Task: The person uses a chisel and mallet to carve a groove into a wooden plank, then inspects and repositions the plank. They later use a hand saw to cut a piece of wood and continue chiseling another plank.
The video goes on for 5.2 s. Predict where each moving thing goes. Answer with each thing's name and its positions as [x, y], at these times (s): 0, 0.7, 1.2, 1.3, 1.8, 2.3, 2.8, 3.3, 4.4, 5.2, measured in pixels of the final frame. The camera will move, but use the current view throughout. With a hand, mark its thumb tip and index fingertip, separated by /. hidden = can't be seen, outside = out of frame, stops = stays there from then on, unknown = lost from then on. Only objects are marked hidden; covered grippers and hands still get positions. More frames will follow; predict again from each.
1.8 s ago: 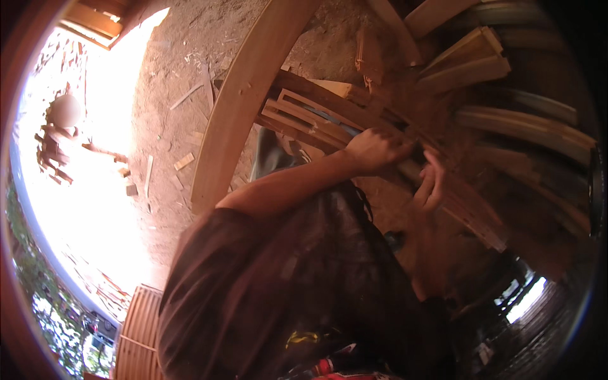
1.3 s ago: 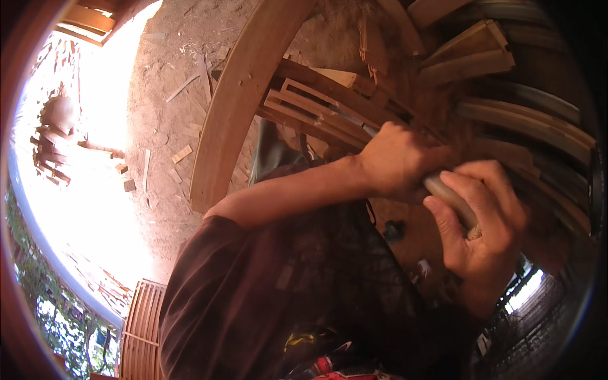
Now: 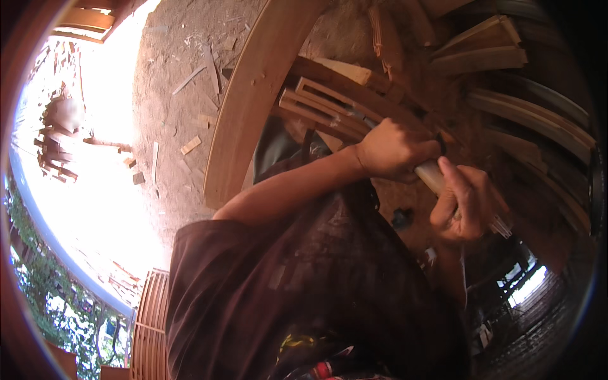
long chisel with wooden handle: [404, 154] [404, 143] [395, 133] [399, 137] [395, 129] [404, 152] [394, 143] hidden [363, 129] [385, 142]
left hand: [422, 171]/[429, 155] [416, 153]/[429, 138] [406, 152]/[416, 135] [413, 151]/[425, 133] [412, 150]/[419, 132] [429, 175]/[434, 162] [424, 170]/[426, 150] [348, 101]/[343, 83] [398, 143]/[400, 124] [418, 155]/[415, 133]
right hand: [457, 174]/[445, 156] [457, 157]/[450, 146] [423, 152]/[443, 131] [415, 165]/[431, 145] [415, 156]/[427, 144] [440, 194]/[446, 184] [431, 174]/[433, 168] [225, 79]/[264, 64] [376, 149]/[400, 170] [406, 161]/[431, 191]

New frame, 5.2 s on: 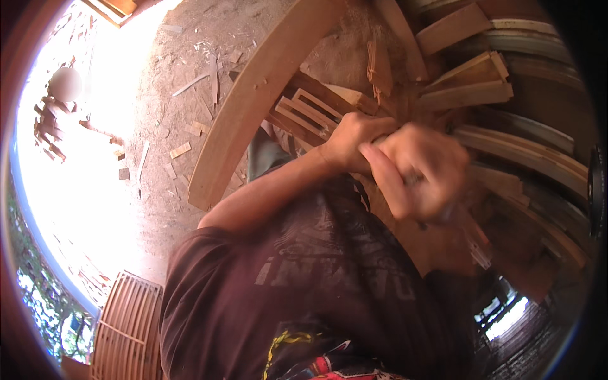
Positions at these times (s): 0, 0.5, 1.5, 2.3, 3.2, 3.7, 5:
long chisel with wooden handle: [369, 144] [378, 163] [375, 149] [401, 179] [380, 158] [384, 154] [382, 151]
left hand: [399, 166]/[398, 144] [391, 168]/[395, 152] [386, 164]/[395, 143] [419, 204]/[431, 191] [405, 184]/[415, 164] [404, 180]/[417, 160] [392, 170]/[405, 148]
right hand: [387, 150]/[411, 179] [408, 179]/[408, 166] [394, 174]/[401, 154] [438, 219]/[442, 202] [403, 159]/[403, 147] [398, 163]/[404, 154] [413, 161]/[417, 162]

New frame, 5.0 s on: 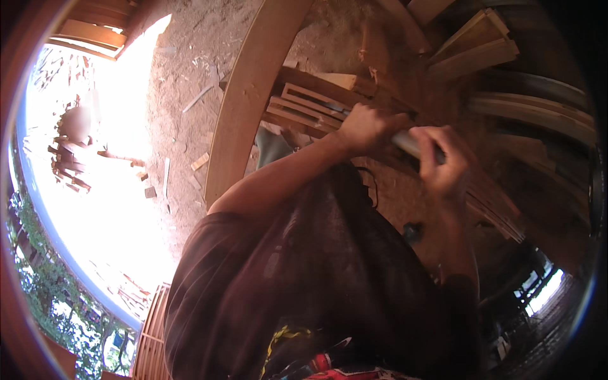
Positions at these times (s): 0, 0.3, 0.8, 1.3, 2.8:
long chisel with wooden handle: [382, 131] [374, 126] [373, 124] [370, 129] [368, 130]
left hand: [399, 150]/[408, 124] [383, 138]/[390, 121] [382, 135]/[387, 120] [387, 143]/[397, 120] [398, 156]/[399, 131]
right hand: [413, 137]/[417, 137] [405, 149]/[416, 116] [410, 159]/[454, 113] [395, 159]/[401, 136] [403, 157]/[399, 139]

